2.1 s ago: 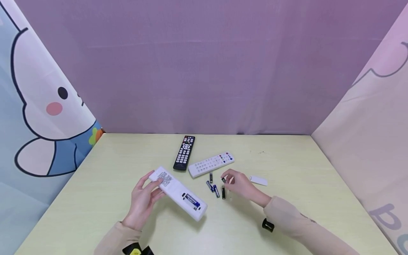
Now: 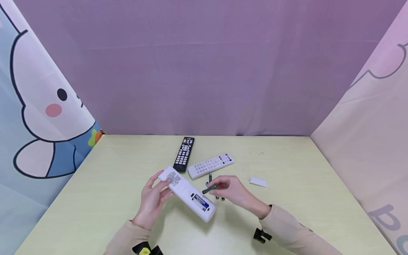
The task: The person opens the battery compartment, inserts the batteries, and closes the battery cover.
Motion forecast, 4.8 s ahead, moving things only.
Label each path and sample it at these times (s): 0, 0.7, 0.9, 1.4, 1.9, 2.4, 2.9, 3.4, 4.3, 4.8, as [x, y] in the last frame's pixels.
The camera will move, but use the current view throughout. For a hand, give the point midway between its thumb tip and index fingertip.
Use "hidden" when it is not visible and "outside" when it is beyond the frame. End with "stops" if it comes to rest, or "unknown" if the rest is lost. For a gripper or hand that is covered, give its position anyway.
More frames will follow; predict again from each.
green battery: [210, 189] [207, 188] [206, 188] [204, 191] [202, 196] [202, 199] [202, 200] [200, 201] [201, 204] [201, 205]
right hand: [208, 190] [204, 186] [203, 184] [202, 186] [199, 193] [199, 196] [198, 199] [200, 210] [200, 213] [200, 214]

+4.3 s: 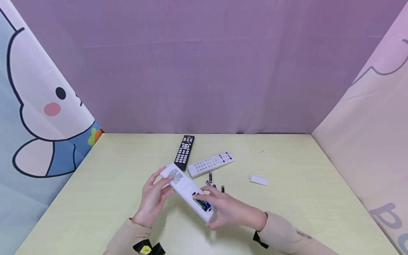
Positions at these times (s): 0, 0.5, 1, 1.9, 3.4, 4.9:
long white remote control: [188, 192] [188, 193] [187, 193] [185, 193] [175, 195] [176, 196]
green battery: [201, 203] [200, 204] [198, 203] [194, 202] [185, 204] [186, 205]
left hand: [166, 174] [166, 174] [164, 174] [161, 175] [151, 178] [152, 178]
right hand: [200, 212] [199, 213] [199, 211] [220, 192] [248, 178] [250, 177]

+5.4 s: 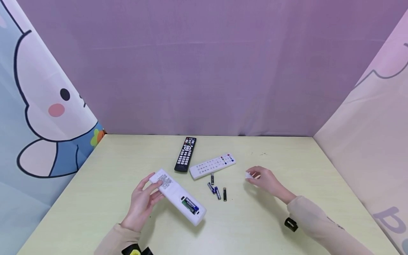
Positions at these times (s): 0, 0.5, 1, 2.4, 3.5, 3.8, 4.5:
long white remote control: [178, 197] [179, 196] [183, 195] [186, 191] stops
green battery: [188, 206] [189, 205] [193, 203] [198, 199] stops
white battery cover: [249, 176] [241, 179] [231, 181] [209, 191] [205, 196] [204, 196] [204, 199]
left hand: [155, 179] [156, 179] [159, 177] [165, 175] stops
right hand: [246, 176] [236, 175] [227, 176] [205, 188] [200, 190] [198, 191] [198, 194]

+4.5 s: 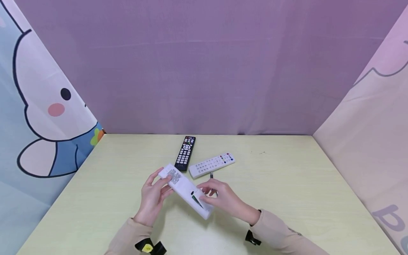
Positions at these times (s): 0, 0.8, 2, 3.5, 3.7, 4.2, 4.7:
right hand: [197, 194] [197, 198] [196, 207] [197, 208] [198, 208] [201, 205] [201, 204]

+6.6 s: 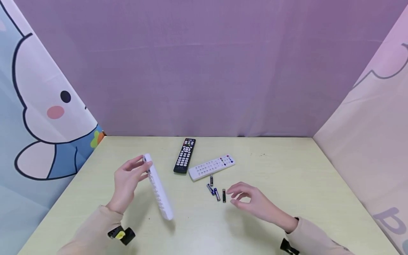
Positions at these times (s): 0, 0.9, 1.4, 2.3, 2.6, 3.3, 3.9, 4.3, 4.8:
long white remote control: [158, 188] [132, 186] [127, 181] [131, 178] [132, 178] [134, 179] [134, 179] [130, 180] [130, 180]
left hand: [143, 161] [139, 158] [142, 160] [144, 160] [145, 160] [148, 161] [149, 163] [150, 161] [162, 156]
right hand: [228, 199] [244, 196] [247, 194] stops

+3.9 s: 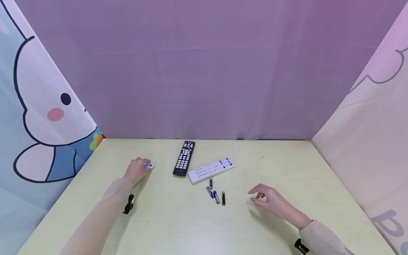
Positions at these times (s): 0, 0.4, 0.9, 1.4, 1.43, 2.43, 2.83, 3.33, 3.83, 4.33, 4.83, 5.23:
left hand: [148, 165] [150, 164] [161, 158] [175, 158] [176, 159] [185, 162] [182, 165] [179, 165] [181, 162] [180, 163] [180, 159] [181, 158]

